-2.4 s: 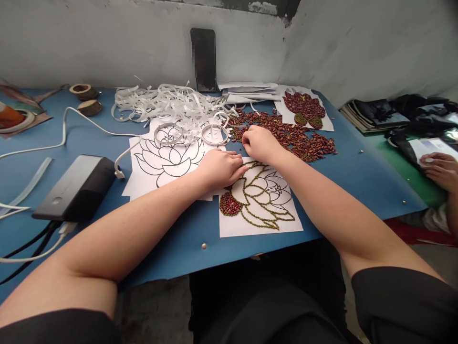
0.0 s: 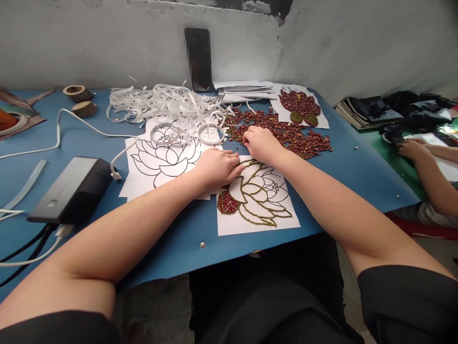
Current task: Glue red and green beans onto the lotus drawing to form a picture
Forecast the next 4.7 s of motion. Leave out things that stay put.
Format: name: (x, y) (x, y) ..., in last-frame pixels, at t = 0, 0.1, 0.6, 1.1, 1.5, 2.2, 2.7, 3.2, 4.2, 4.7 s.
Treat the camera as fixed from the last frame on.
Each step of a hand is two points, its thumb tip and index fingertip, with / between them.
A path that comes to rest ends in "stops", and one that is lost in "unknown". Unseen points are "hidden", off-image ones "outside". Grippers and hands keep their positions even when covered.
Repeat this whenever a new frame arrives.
small green bean: (244, 142) (246, 142) (270, 162) (268, 164) (268, 162) (268, 162) (268, 163) (266, 164) hidden hidden
right hand: (245, 141)/(243, 145) (248, 141)/(245, 145) (272, 162)/(270, 166) (269, 165)/(267, 169) (270, 164)/(268, 166) (270, 163)/(268, 167) (269, 164)/(268, 168) (268, 165)/(265, 169) (248, 144)/(244, 147) (239, 141)/(238, 143)

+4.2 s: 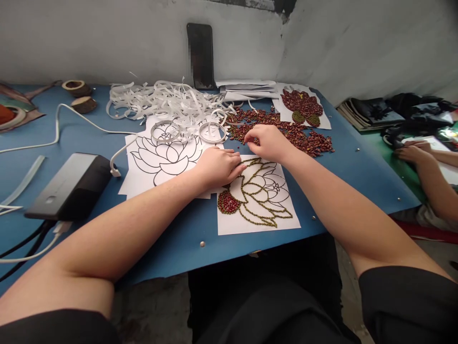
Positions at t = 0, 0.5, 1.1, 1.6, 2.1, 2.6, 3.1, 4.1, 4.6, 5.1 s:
small green bean: hidden (239, 141) (270, 162) (272, 164) (271, 164) (276, 161) (276, 161) (275, 163) hidden hidden
small green bean: hidden hidden hidden hidden hidden hidden hidden (243, 118) (270, 140) (282, 158)
left hand: (245, 165)/(237, 168) (245, 166)/(236, 168) (244, 166)/(239, 167) (244, 165)/(239, 167) (243, 163)/(238, 164) (230, 143)/(240, 134) (228, 139)/(236, 137) (230, 140)/(241, 129) (267, 144)/(263, 133) (279, 161)/(276, 152)
right hand: (250, 143)/(245, 146) (241, 140)/(239, 143) (271, 164)/(272, 167) (274, 166)/(273, 168) (273, 166)/(272, 170) (279, 163)/(277, 165) (279, 165)/(277, 167) (278, 166)/(276, 168) (279, 160)/(277, 156) (286, 160)/(283, 164)

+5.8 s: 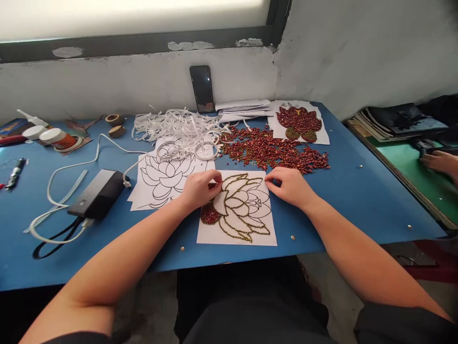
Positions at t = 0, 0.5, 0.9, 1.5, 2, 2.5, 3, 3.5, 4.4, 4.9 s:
small green bean: hidden hidden hidden hidden hidden hidden hidden hidden (244, 201) (260, 183)
left hand: (217, 182)/(219, 183) (214, 182)/(217, 181) (214, 181)/(216, 181) (215, 181)/(216, 181) (215, 182)/(217, 181) (215, 182)/(217, 181) (215, 183)/(217, 181) (215, 182)/(217, 181) (245, 202)/(241, 199) (228, 192)/(231, 189)
right hand: (268, 182)/(264, 184) (275, 180)/(270, 181) (275, 182)/(268, 183) (280, 179)/(271, 179) (273, 179)/(270, 181) (260, 182)/(263, 178) (262, 182)/(263, 178) (261, 183)/(261, 182) (246, 203)/(244, 205) (262, 186)/(261, 188)

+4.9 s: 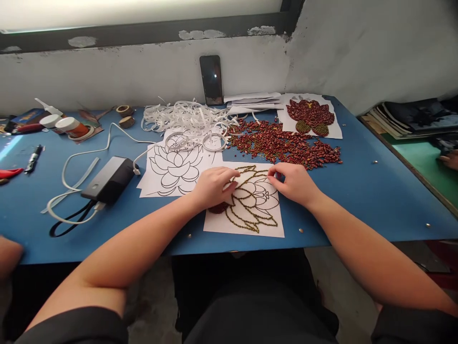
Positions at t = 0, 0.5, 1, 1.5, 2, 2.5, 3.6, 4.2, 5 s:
small green bean: hidden hidden hidden hidden hidden hidden (253, 153) (259, 151) (281, 166)
left hand: (235, 182)/(239, 179) (227, 175)/(228, 173) (227, 174)/(228, 173) (226, 174)/(228, 173) (226, 174)/(228, 174) (226, 174)/(228, 174) (224, 172)/(226, 172) stops
right hand: (270, 177)/(269, 180) (270, 175)/(270, 178) (272, 174)/(271, 176) (270, 177)/(268, 179) (271, 177)/(268, 179) (273, 171)/(270, 172) (254, 153)/(253, 155) (263, 153)/(260, 154) (282, 168)/(280, 168)

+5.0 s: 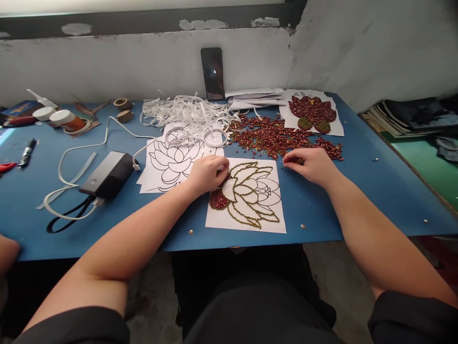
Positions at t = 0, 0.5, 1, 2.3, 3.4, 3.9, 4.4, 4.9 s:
small green bean: (283, 162) (272, 171) (276, 175) (270, 171) (276, 162) (280, 166) (271, 169) hidden
right hand: (284, 164)/(282, 164) (274, 173)/(272, 175) (277, 176)/(276, 180) (271, 170)/(269, 173) (279, 163)/(276, 168) (281, 166)/(280, 170) (272, 169)/(270, 172) (275, 166)/(273, 169)

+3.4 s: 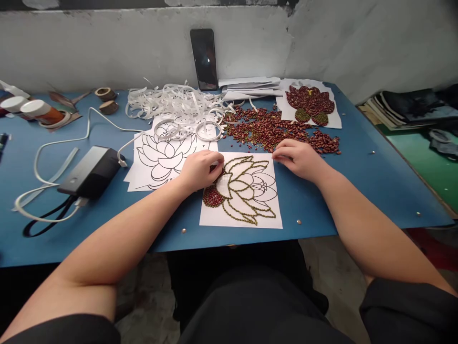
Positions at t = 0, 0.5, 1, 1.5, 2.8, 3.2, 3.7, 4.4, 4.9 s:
left hand: (221, 164)/(221, 166) (221, 164)/(221, 166) (221, 164)/(221, 166) (221, 164)/(221, 165) (219, 158)/(223, 157) (228, 139)/(234, 136) (228, 138)/(237, 133) (229, 137)/(231, 138) (230, 136)/(234, 133)
right hand: (276, 157)/(273, 162) (278, 160)/(277, 165) (268, 164)/(266, 167) (271, 161)/(269, 164) (274, 150)/(269, 153) stops

